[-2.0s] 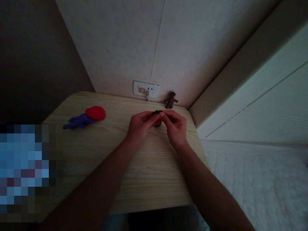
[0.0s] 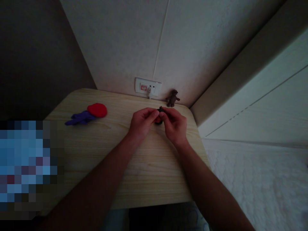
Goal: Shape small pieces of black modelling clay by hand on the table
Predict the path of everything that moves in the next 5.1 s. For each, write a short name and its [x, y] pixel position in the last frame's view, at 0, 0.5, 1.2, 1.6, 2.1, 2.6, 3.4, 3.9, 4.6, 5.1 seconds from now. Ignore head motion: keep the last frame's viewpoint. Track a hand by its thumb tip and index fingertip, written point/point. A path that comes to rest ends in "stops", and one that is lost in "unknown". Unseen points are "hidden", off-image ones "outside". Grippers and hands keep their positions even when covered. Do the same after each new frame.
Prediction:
left hand: [161, 111]/[159, 113] [160, 111]/[159, 108] [158, 112]/[154, 107] [160, 112]/[157, 110] [161, 114]/[161, 113] [159, 113]/[156, 110] [161, 112]/[161, 110] [159, 110]/[158, 110] stops
right hand: [161, 113]/[159, 109] [156, 116]/[160, 110] [158, 114]/[160, 109] [159, 115]/[158, 115] [163, 110]/[161, 113] [157, 116]/[156, 109] [160, 113]/[160, 111] [164, 110]/[163, 112] [159, 114]/[162, 115] [164, 110]/[162, 112]

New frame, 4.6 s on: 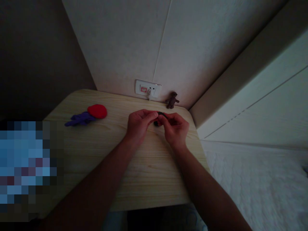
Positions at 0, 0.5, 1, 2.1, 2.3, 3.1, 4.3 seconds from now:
left hand: [159, 113]/[156, 113] [162, 117]/[156, 113] [162, 117]/[157, 113] [164, 115]/[165, 113] [164, 116]/[164, 113] [161, 114]/[161, 113] [161, 116]/[159, 112]
right hand: [159, 116]/[162, 116] [164, 112]/[162, 114] [161, 113]/[159, 113] [163, 111]/[163, 121] [166, 111]/[163, 120] [159, 115]/[161, 118] [158, 117]/[159, 111]

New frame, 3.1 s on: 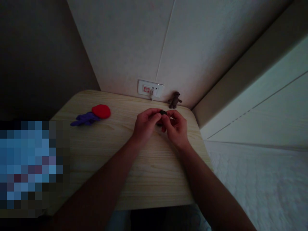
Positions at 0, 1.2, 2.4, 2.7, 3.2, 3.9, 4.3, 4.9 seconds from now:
right hand: [162, 115]/[164, 118] [161, 117]/[162, 111] [160, 117]/[161, 111] [166, 112]/[164, 110] [168, 111]/[167, 113] [158, 119]/[161, 113] [161, 117]/[164, 111] [157, 120]/[159, 111]

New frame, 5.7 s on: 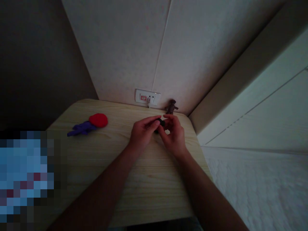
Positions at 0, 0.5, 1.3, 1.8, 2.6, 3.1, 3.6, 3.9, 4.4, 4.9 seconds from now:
right hand: [159, 126]/[161, 119] [158, 126]/[158, 122] [161, 121]/[165, 119] [160, 123]/[161, 121] [162, 122]/[163, 119] [161, 122]/[161, 121] [165, 120]/[164, 121] [164, 120]/[163, 120] [161, 123]/[161, 121] [166, 119]/[166, 117]

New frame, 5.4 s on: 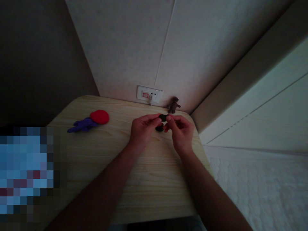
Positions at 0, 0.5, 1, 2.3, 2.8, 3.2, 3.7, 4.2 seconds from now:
left hand: [163, 119]/[160, 114] [163, 120]/[162, 113] [163, 120]/[163, 112] [162, 118]/[161, 115] [164, 119]/[163, 116] [165, 121]/[163, 120] [168, 124]/[164, 115] [166, 123]/[163, 119]
right hand: [167, 116]/[167, 118] [163, 119]/[166, 119] [161, 120]/[164, 120] [163, 121]/[165, 118] [165, 121]/[167, 116] [165, 119]/[165, 120] [167, 117]/[166, 118] [164, 120]/[162, 122]

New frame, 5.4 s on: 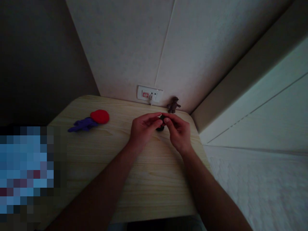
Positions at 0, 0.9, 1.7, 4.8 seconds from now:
small piece of black modelling clay: [163, 119] [162, 121] [163, 118] [177, 85]
left hand: [164, 122]/[161, 113] [160, 118]/[160, 119] [152, 114]/[154, 114] [179, 29]/[217, 16]
right hand: [165, 119]/[161, 115] [156, 126]/[158, 116] [159, 122]/[161, 115] [223, 6]/outside

